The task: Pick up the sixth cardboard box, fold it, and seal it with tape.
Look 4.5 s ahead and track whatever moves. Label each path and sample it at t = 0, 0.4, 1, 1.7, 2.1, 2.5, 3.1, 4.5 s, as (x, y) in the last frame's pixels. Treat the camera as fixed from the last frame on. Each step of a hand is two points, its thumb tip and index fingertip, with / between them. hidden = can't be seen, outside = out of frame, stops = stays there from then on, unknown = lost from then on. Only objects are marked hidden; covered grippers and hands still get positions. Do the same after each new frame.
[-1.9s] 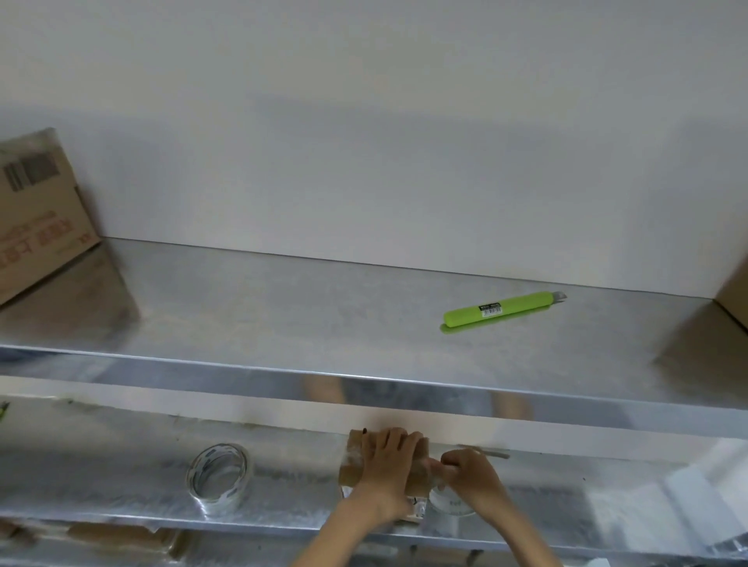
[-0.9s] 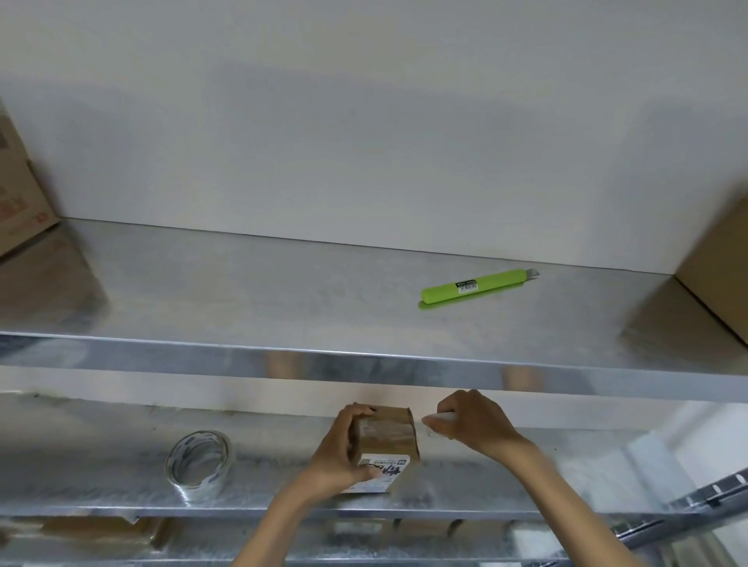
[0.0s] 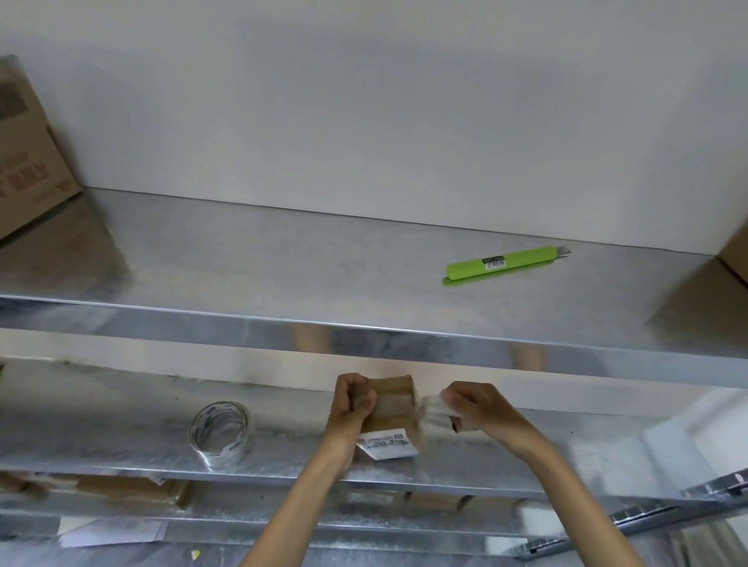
small cardboard box with white label: (388, 416) (391, 424) (366, 434) (378, 431) (382, 428) (376, 424) (388, 431) (385, 414)
clear tape roll with green print: (441, 412) (422, 414) (345, 399) (386, 410) (403, 400) (398, 395) stops
green utility knife: (506, 262) (506, 262) (506, 262) (506, 262) (506, 262) (506, 262) (496, 265) (394, 448)
left hand: (373, 399)/(368, 390) (365, 381)/(370, 370) (334, 397)/(346, 391) (348, 393)/(355, 392) (355, 396)/(350, 381) (363, 399)/(359, 385) (357, 401)/(364, 403) (356, 406)/(358, 408)
right hand: (437, 390)/(455, 420) (408, 408)/(417, 426) (344, 383)/(345, 393) (380, 408)/(383, 401) (398, 424)/(400, 405) (391, 431)/(398, 429) (530, 257)/(512, 253) (374, 422)/(374, 429)

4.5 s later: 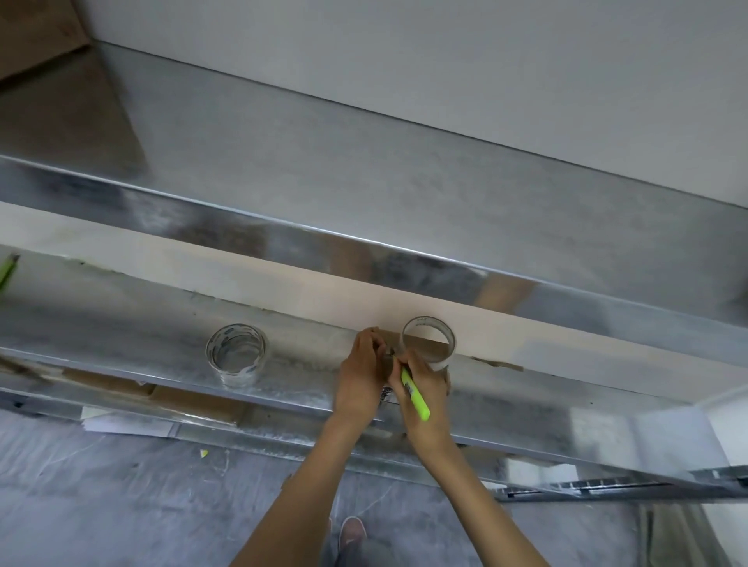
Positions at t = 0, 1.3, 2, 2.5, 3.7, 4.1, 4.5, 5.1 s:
small cardboard box with white label: (409, 360) (409, 365) (414, 378) (411, 377) (401, 375) (414, 370) (417, 381) (417, 381)
clear tape roll with green print: (428, 343) (428, 343) (428, 343) (428, 343) (431, 343) (481, 368) (481, 382) (480, 382)
green utility knife: (414, 394) (435, 421) (654, 168) (555, 207) (561, 203) stops
left hand: (380, 348)/(382, 351) (379, 348)/(385, 354) (380, 338)/(390, 355) (375, 344)/(385, 355) (379, 336)/(396, 346) (385, 338)/(385, 339) (442, 355)/(437, 351) (481, 348)/(477, 354)
right hand: (398, 367)/(399, 374) (403, 383)/(405, 366) outside/(704, 173) (607, 222)/(573, 150) (390, 352)/(389, 359) (475, 360)/(475, 371) (472, 372)/(474, 371) (478, 372)/(482, 351)

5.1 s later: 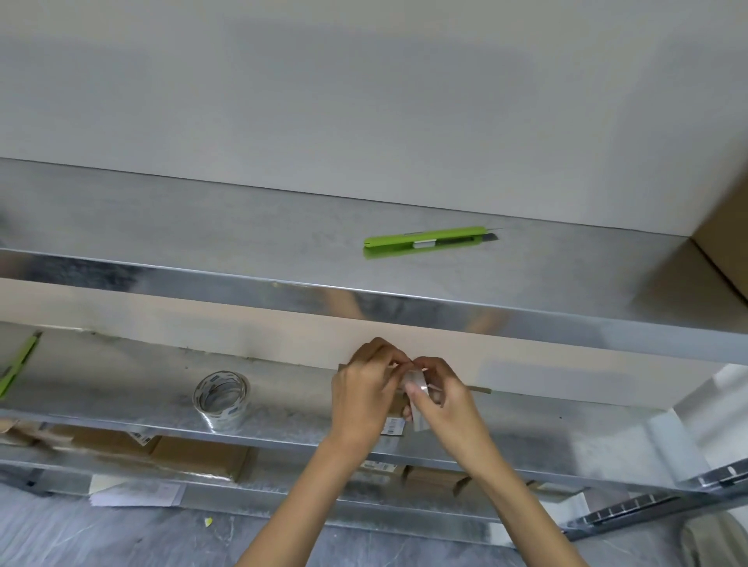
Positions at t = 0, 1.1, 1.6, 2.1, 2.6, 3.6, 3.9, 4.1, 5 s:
small cardboard box with white label: (393, 409) (393, 409) (393, 409) (393, 409) (393, 409) (368, 396) (370, 399) (364, 394) (378, 409)
clear tape roll with green print: (421, 395) (404, 408) (408, 415) (490, 358) (540, 256) (554, 257) stops
left hand: (406, 362)/(404, 367) (341, 419)/(342, 420) (370, 417)/(372, 418) (389, 400)/(386, 394) (325, 394)/(333, 391) (335, 371)/(345, 385) (338, 388)/(351, 389) (348, 370)/(355, 367) (340, 381)/(344, 376)
right hand: (406, 382)/(407, 364) (364, 428)/(362, 425) (380, 426)/(379, 419) (479, 379)/(492, 338) (535, 254)/(533, 238) (374, 411)/(396, 370) (351, 417)/(361, 386) (348, 406)/(349, 368) (342, 444)/(347, 410)

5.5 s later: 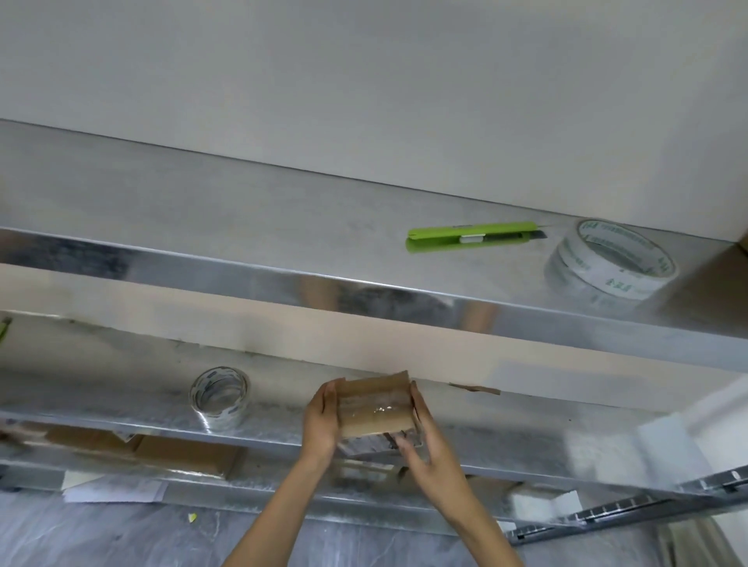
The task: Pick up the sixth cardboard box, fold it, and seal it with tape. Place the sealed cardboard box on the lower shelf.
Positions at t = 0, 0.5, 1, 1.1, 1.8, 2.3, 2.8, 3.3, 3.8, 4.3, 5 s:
small cardboard box with white label: (378, 414) (398, 401) (402, 407) (400, 407) (372, 393) (385, 413) outside (478, 519) (447, 450) (448, 451) outside
left hand: (333, 381)/(349, 381) (376, 361)/(378, 359) (373, 359)/(388, 376) (368, 358)/(383, 374) (357, 381)/(357, 385) (359, 392)/(363, 406) outside (454, 521)/(443, 491) (417, 461)/(419, 449) (435, 439)/(428, 447) (546, 549)/(534, 551)
right hand: (392, 433)/(410, 384) (382, 407)/(374, 369) (416, 426)/(422, 393) (414, 425)/(431, 377) (382, 420)/(376, 393) (417, 407)/(425, 383) outside (500, 525)/(511, 501) (466, 441)/(467, 434) (469, 438)/(466, 449) outside

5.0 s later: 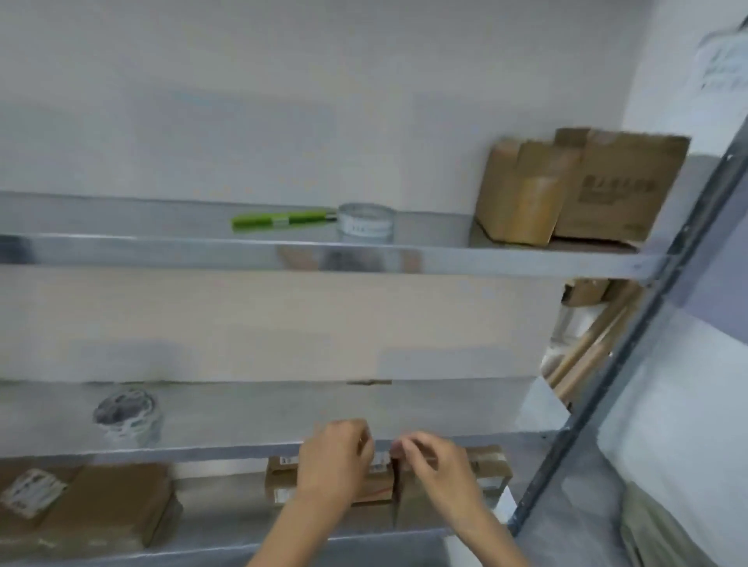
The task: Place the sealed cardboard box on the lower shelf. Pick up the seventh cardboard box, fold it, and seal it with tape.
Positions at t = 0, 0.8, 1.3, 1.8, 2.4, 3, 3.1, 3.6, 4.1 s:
cardboard box with yellowish old tape: (525, 192) (521, 199) (506, 195) (373, 253) (259, 380) (257, 414) (254, 415) (258, 410) (265, 401)
left hand: (370, 436)/(366, 444) (483, 182)/(501, 146) (476, 141)/(461, 111) (337, 173)/(322, 163) (219, 353)/(200, 325) (216, 404)/(221, 377) (205, 391)/(205, 369) (204, 393)/(207, 390) (232, 397)/(236, 388)
right hand: (401, 444)/(389, 451) (490, 170)/(566, 135) (504, 168)/(581, 108) (382, 255)/(432, 174) (247, 393)/(266, 319) (245, 416)/(228, 375) (253, 411)/(256, 370) (283, 386)/(280, 378) (290, 386)/(289, 357)

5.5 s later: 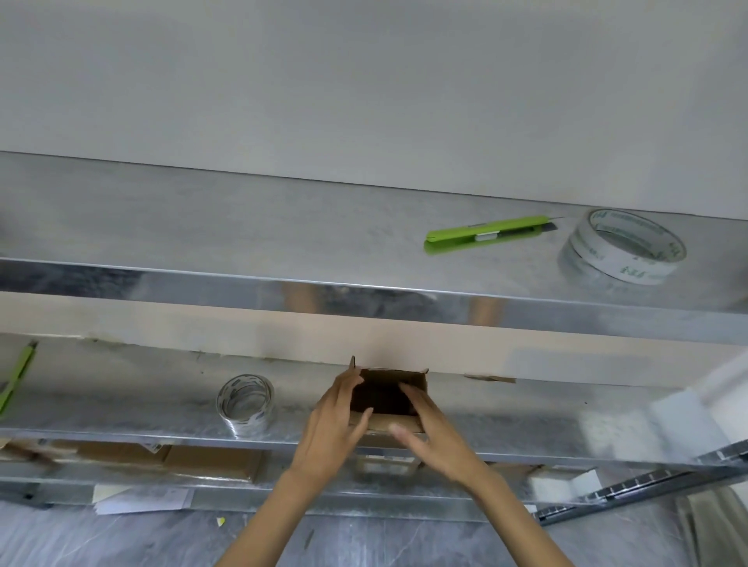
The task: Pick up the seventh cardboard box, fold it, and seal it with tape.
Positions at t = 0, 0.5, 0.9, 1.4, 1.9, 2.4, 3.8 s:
clear tape roll with green print: (628, 246) (628, 246) (628, 246) (628, 246) (628, 246) (612, 240) (457, 411)
cardboard box with yellowish old tape: (389, 406) (388, 401) (384, 402) (394, 406) (397, 426) stops
left hand: (372, 407)/(364, 374) (385, 430)/(373, 389) (365, 396)/(360, 356) (383, 393)/(382, 383) (531, 362)/(499, 371) (517, 373)/(495, 386) (437, 392)/(436, 398)
right hand: (385, 422)/(395, 384) (402, 401)/(406, 374) (402, 405)/(402, 381) (408, 404)/(401, 382) (624, 263)/(618, 240) (604, 264)/(594, 262) (430, 410)/(433, 415)

